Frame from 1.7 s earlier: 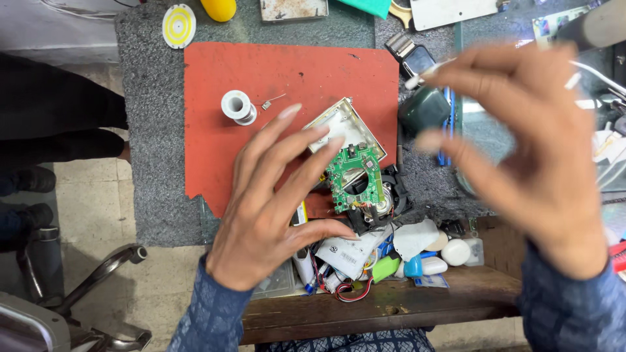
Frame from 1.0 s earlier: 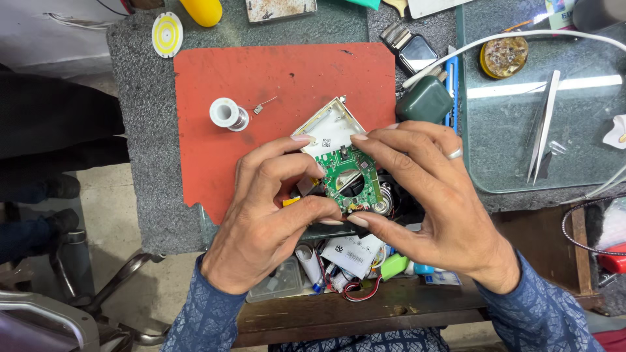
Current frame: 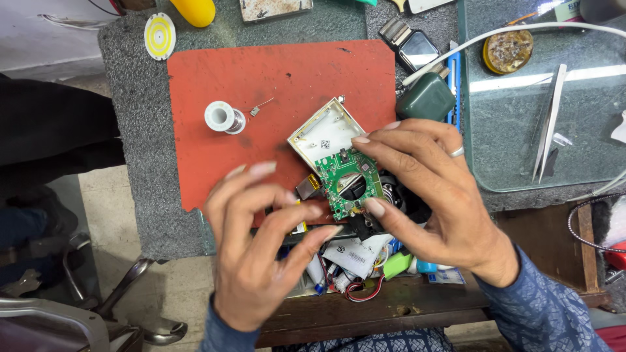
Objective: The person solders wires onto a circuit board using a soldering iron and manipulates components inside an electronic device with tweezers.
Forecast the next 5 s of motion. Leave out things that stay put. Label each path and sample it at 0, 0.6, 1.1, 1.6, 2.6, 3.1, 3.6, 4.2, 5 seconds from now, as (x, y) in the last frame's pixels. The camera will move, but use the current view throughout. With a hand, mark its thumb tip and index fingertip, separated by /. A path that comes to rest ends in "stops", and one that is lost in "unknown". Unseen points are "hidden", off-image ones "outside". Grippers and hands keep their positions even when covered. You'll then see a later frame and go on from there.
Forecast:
green circuit board: (349, 183) (350, 184) (350, 184) (351, 185) (347, 182) (349, 180) (337, 179) (345, 181) (347, 187)
white charging cable: (518, 27) (518, 27) (518, 27) (518, 27) (518, 27) (596, 41) (372, 94) (558, 100) (608, 104)
left hand: (334, 237)/(321, 219) (340, 222)/(324, 225) (337, 221)/(325, 226) (338, 223)/(327, 227) (331, 217)/(324, 223) (333, 218)/(322, 221) (354, 225)/(306, 198) (345, 223)/(316, 153) (346, 227)/(323, 159)
right hand: (370, 204)/(363, 142) (372, 207)/(366, 148) (371, 207)/(369, 151) (373, 206)/(369, 151) outside (454, 81)/(435, 64) (434, 83)/(378, 70) (362, 122)/(341, 121) (374, 130)/(346, 131)

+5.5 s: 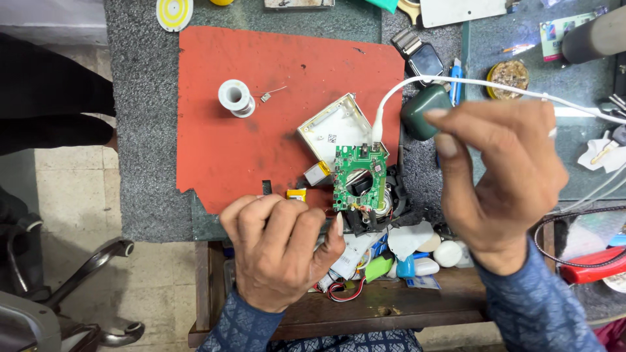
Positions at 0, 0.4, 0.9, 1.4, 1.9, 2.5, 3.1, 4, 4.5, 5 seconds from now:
metal tweezers: (544, 98) (544, 98) (544, 98) (544, 98) (544, 98) (544, 98) (585, 213) (383, 198) (398, 168) (398, 173)
left hand: (339, 218)/(316, 215) (335, 215)/(324, 217) (340, 219)/(326, 216) (341, 217)/(328, 215) (344, 218)/(328, 215) (357, 234)/(330, 154) (354, 229)/(338, 142) (349, 224)/(337, 146) (345, 221)/(346, 140) (348, 224)/(350, 142)
right hand: (436, 118)/(434, 114) (444, 143)/(449, 138) (440, 143)/(444, 140) (436, 142)/(438, 137) (445, 140)/(446, 137) (532, 164)/(570, 148) (524, 206)/(546, 168) (419, 234)/(425, 227) (413, 218)/(429, 218) (416, 221)/(430, 219)

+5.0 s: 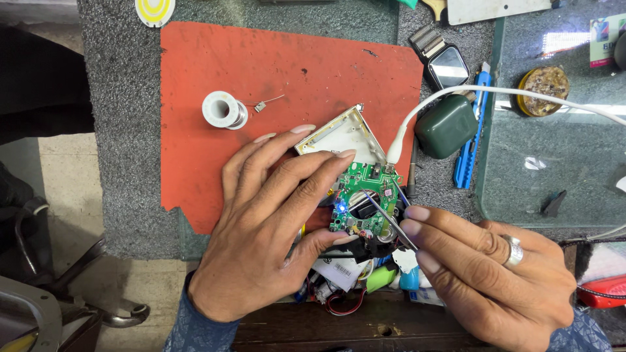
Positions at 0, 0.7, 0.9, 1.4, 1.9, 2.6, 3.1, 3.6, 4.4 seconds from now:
green circuit board: (364, 199) (363, 200) (361, 200) (371, 207) (384, 212) (386, 208) stops
metal tweezers: (395, 225) (384, 231) (375, 235) (518, 291) (488, 297) (484, 277) (483, 277) (482, 275) (494, 257)
left hand: (342, 243)/(347, 156) (339, 241)/(344, 155) (341, 242)/(344, 156) (363, 255)/(342, 173) (385, 253)/(347, 201) (389, 251)/(343, 196) stops
right hand: (418, 250)/(434, 250) (409, 251)/(423, 252) (404, 257)/(419, 263) (469, 259)/(498, 265) (442, 257)/(475, 274) (435, 237)/(460, 253) (434, 237)/(459, 253) (433, 234)/(460, 252) (437, 218)/(457, 237)

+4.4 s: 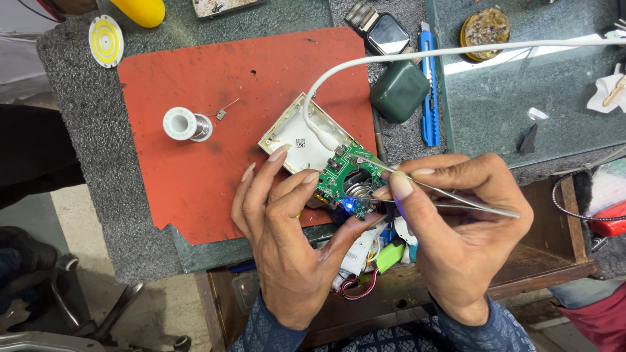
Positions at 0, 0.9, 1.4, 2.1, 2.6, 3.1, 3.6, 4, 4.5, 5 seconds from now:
metal tweezers: (442, 196) (440, 189) (439, 187) (439, 184) stops
right hand: (403, 178)/(426, 191) (401, 174)/(423, 187) (399, 172)/(420, 185) (401, 171)/(420, 182) (401, 168)/(424, 181) (399, 168)/(419, 178) stops

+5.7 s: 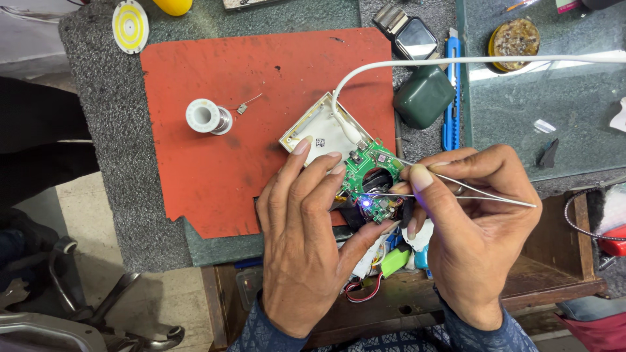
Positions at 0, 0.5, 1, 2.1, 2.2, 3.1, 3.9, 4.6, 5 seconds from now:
metal tweezers: (462, 187) (448, 189) stops

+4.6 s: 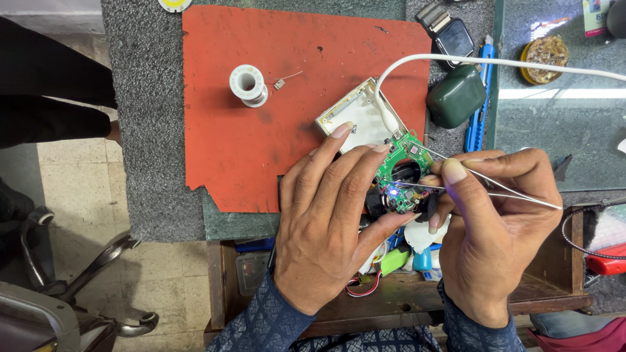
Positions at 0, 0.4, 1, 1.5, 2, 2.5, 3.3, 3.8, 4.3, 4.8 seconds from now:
green circuit board: (403, 169) (403, 169) (403, 168) (405, 167) (406, 166) (407, 166) (412, 168) (415, 168) (420, 164) (416, 176)
white charging cable: (511, 63) (511, 63) (511, 63) (511, 63) (511, 63) (511, 63) (511, 63) (511, 63) (511, 63) (524, 51)
metal tweezers: (486, 182) (487, 182) (488, 179) (492, 178) (494, 176) (497, 175) (592, 174) (601, 140) outside outside
left hand: (409, 220)/(378, 147) (409, 219)/(379, 148) (409, 218)/(380, 147) (411, 216)/(383, 145) (411, 214)/(383, 143) (412, 215)/(382, 143) (413, 214)/(383, 147) (410, 212)/(386, 143) (419, 214)/(389, 126) (418, 220)/(398, 137)
right hand: (456, 166)/(477, 179) (456, 167)/(477, 180) (457, 165)/(478, 179) (458, 164)/(477, 179) (459, 163)/(480, 179) (460, 164)/(480, 178) (556, 175)/(575, 188) (577, 146)/(591, 116) (472, 108)/(455, 89) (415, 115)/(414, 123)

